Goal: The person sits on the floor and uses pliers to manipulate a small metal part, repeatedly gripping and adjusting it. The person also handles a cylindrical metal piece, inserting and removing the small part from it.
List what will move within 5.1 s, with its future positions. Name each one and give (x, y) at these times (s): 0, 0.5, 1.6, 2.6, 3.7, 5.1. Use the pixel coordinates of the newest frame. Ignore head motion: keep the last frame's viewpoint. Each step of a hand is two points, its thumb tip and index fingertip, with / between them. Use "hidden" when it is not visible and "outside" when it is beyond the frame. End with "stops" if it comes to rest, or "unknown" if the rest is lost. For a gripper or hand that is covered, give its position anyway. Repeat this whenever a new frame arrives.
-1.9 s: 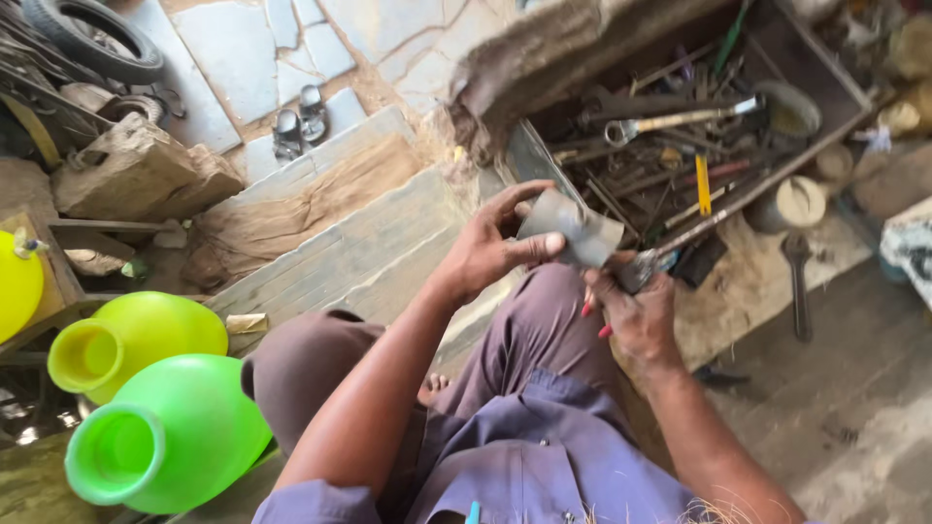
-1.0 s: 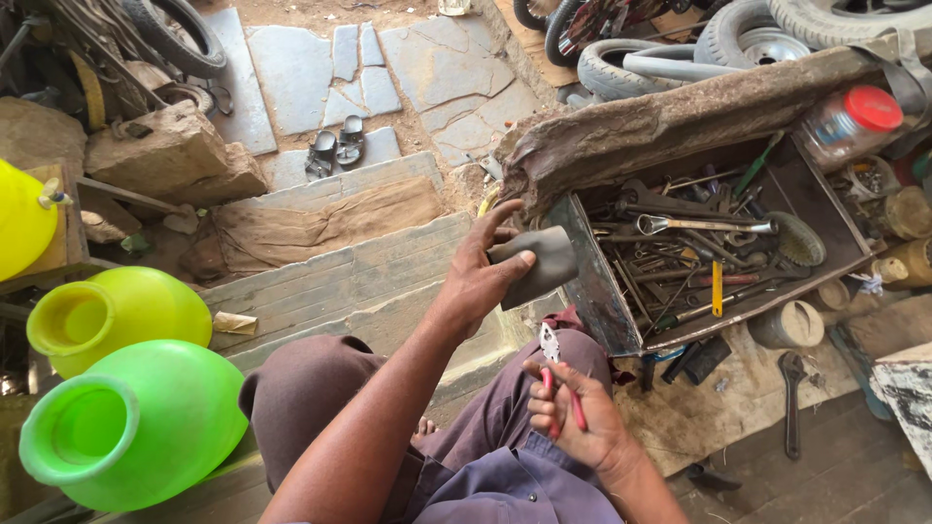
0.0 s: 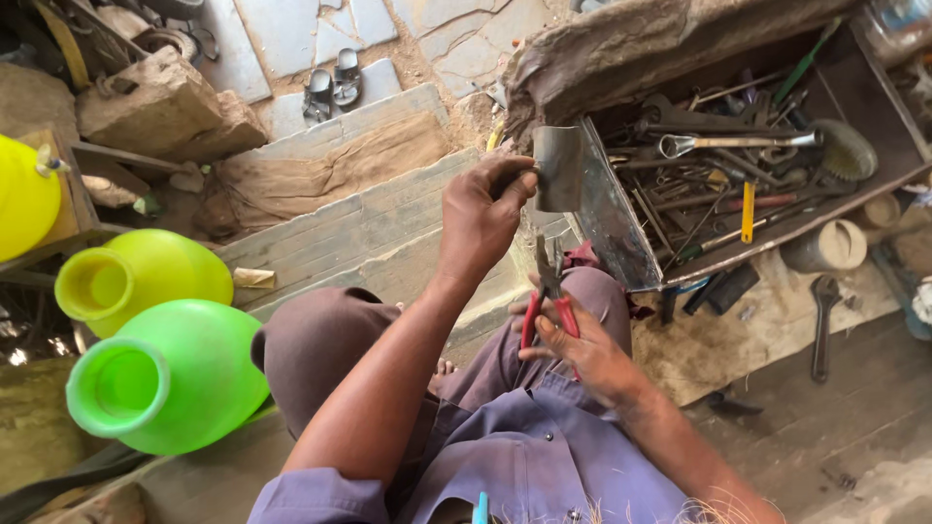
red-handled pliers: (549, 294) (550, 250) (566, 239) (538, 235) (551, 224) (557, 217)
grey cylindrical tube piece: (558, 169) (584, 185) (596, 176) (564, 179) (579, 157) (575, 162)
small metal valve stem: (533, 170) (557, 184) (564, 180) hidden hidden (552, 169)
left hand: (532, 178)/(532, 162) (552, 191)/(548, 177) (558, 195)/(555, 179) (503, 171)/(519, 169) (534, 161)/(544, 154) (542, 176)/(540, 162)
right hand: (543, 322)/(531, 282) (545, 273)/(528, 253) (561, 251)/(539, 256) (510, 267)/(524, 270) (534, 242)/(523, 248) (549, 236)/(529, 245)

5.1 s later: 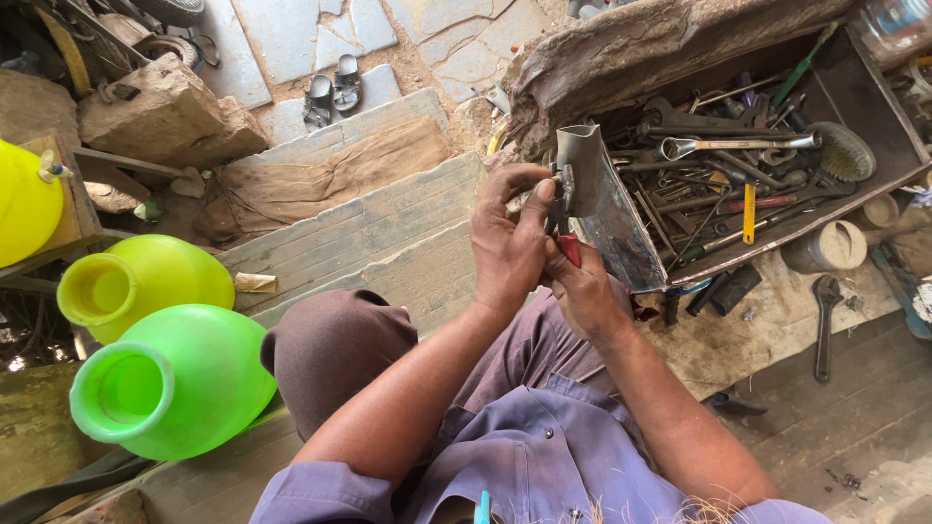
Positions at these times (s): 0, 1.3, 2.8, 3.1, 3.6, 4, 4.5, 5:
right hand: (554, 243)/(534, 251) (518, 202)/(521, 208) (554, 253)/(537, 236) (540, 239)/(520, 245) (544, 245)/(536, 258) (541, 246)/(531, 240) (540, 247)/(535, 252) (543, 246)/(535, 248)

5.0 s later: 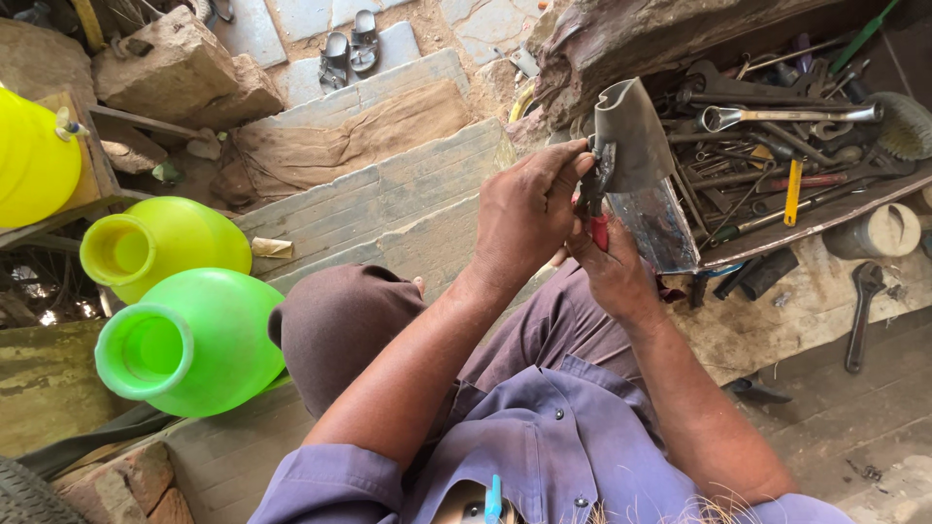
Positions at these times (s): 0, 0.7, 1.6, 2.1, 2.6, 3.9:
red-handled pliers: (596, 204) (600, 205) (574, 193) (602, 213) (560, 198) (572, 210)
grey cylindrical tube piece: (632, 137) (640, 133) (592, 145) (610, 147) (592, 143) (585, 150)
small metal valve stem: hidden (599, 157) (599, 160) (598, 161) hidden (518, 125)
left hand: (587, 161)/(582, 144) (591, 164)/(588, 140) (577, 182)/(545, 217) (613, 180)/(603, 111) (530, 146)/(544, 131) (503, 113)/(532, 138)
right hand: (570, 225)/(559, 226) (561, 219)/(564, 229) (579, 212)/(590, 208) (581, 229)/(575, 248) (543, 231)/(541, 233) (550, 242)/(535, 255)

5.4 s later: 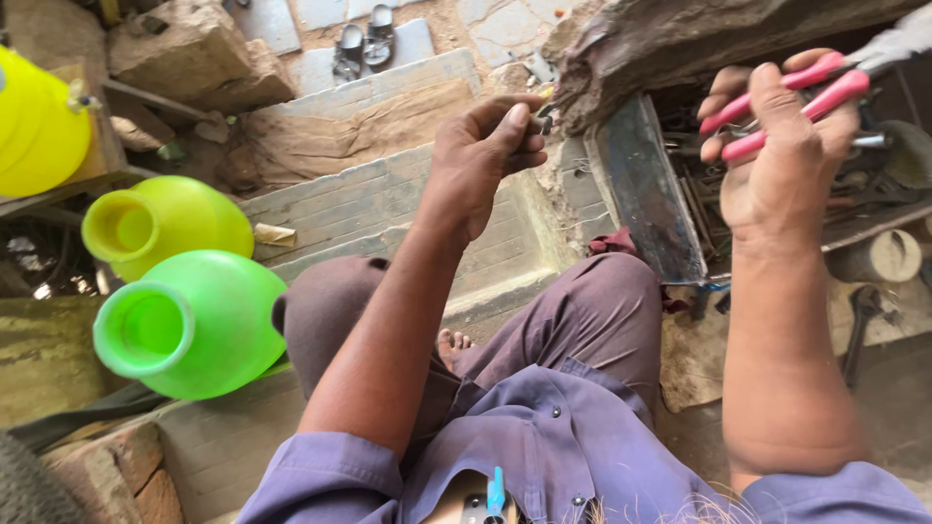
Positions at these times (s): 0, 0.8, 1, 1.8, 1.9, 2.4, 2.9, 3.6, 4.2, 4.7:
red-handled pliers: (830, 82) (622, 227) (673, 242) (624, 248) (624, 247) (617, 253) (608, 244) (613, 236) (612, 243) (630, 264)
small metal valve stem: (543, 116) (614, 184) (612, 187) (619, 213) (616, 213) (614, 225) (614, 221) (614, 216) (622, 212) (629, 208)
left hand: (522, 108)/(542, 105) (595, 193)/(599, 170) (594, 189)/(604, 168) (604, 220)/(611, 203) (604, 224)/(615, 198) (606, 233)/(606, 214) (602, 219)/(609, 202) (608, 220)/(606, 209) (619, 229)/(582, 237) (623, 213)/(635, 231)
right hand: (733, 89)/(763, 85) (609, 256)/(609, 234) (656, 250)/(630, 237) (590, 259)/(599, 244) (583, 264)/(595, 256) (590, 263)/(574, 270) (589, 252)/(572, 265) (588, 245)/(596, 260) (583, 252)/(586, 279) (616, 269)/(611, 302)

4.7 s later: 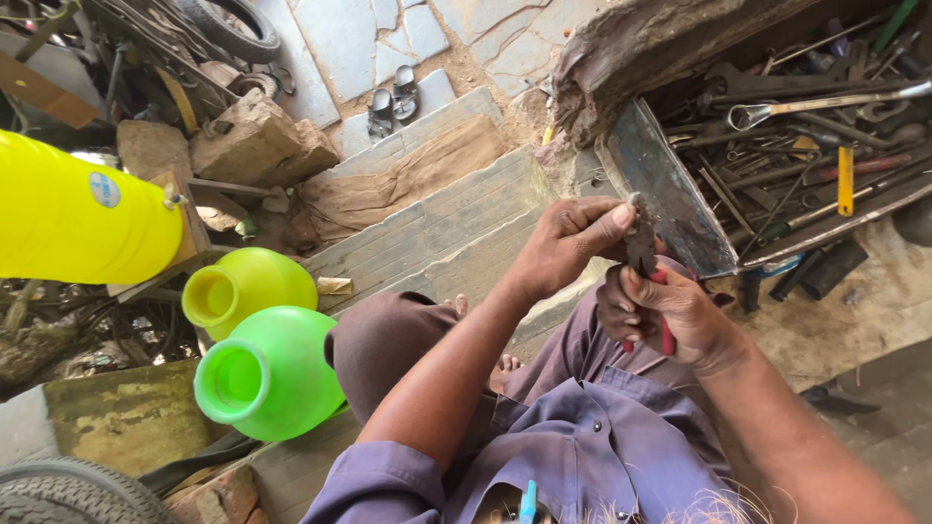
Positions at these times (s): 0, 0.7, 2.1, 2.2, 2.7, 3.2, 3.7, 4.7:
red-handled pliers: (645, 262) (638, 249) (634, 248) (634, 249) (631, 255) (624, 258) (634, 254) (626, 257)
small metal valve stem: (633, 208) (623, 214) hidden hidden hidden hidden hidden (602, 206)
left hand: (626, 214)/(647, 229) (611, 212)/(618, 214) (623, 226)/(615, 208) (624, 226)/(619, 208) (623, 226)/(617, 209) (623, 229)/(616, 204) (627, 251)/(623, 207) (592, 199)/(593, 195)
right hand: (631, 269)/(635, 303) (607, 265)/(616, 297) (604, 256)/(595, 283) (607, 262)/(600, 290) (611, 266)/(594, 287) (611, 265)/(588, 271) (603, 270)/(593, 292) (623, 265)/(579, 253)

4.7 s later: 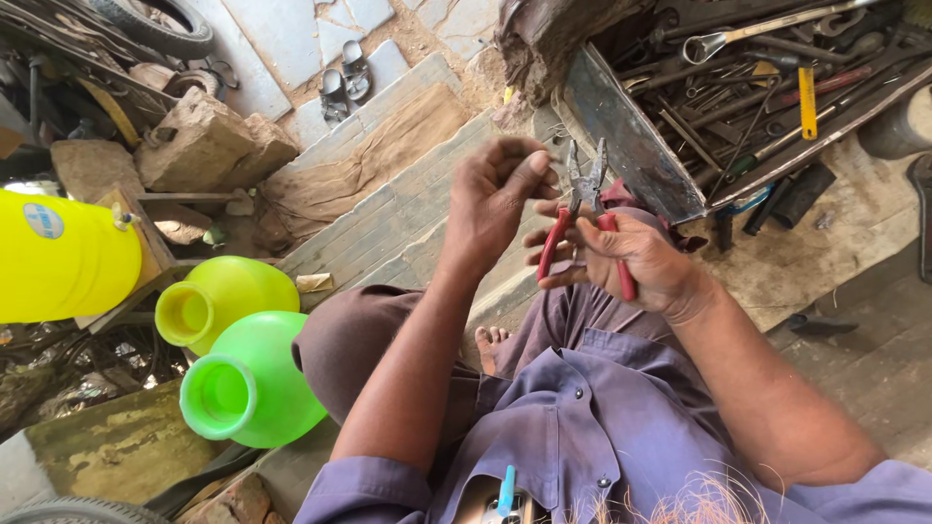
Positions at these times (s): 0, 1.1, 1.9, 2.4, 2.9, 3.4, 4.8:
red-handled pliers: (585, 211) (602, 201) (593, 205) (595, 214) (587, 213) (593, 218) (607, 200)
small metal valve stem: (555, 162) hidden (582, 176) (581, 188) (581, 185) (574, 188) (548, 152)
left hand: (542, 156)/(545, 152) (558, 163)/(565, 185) (575, 186)/(565, 179) (577, 196)/(571, 182) (573, 194)/(566, 185) (563, 191)/(564, 183) (534, 154)/(552, 185)
right hand: (583, 221)/(539, 214) (576, 213)/(585, 230) (571, 227)/(567, 244) (572, 234)/(575, 267) (578, 230)/(566, 264) (576, 233)/(559, 264) (581, 219)/(573, 200)

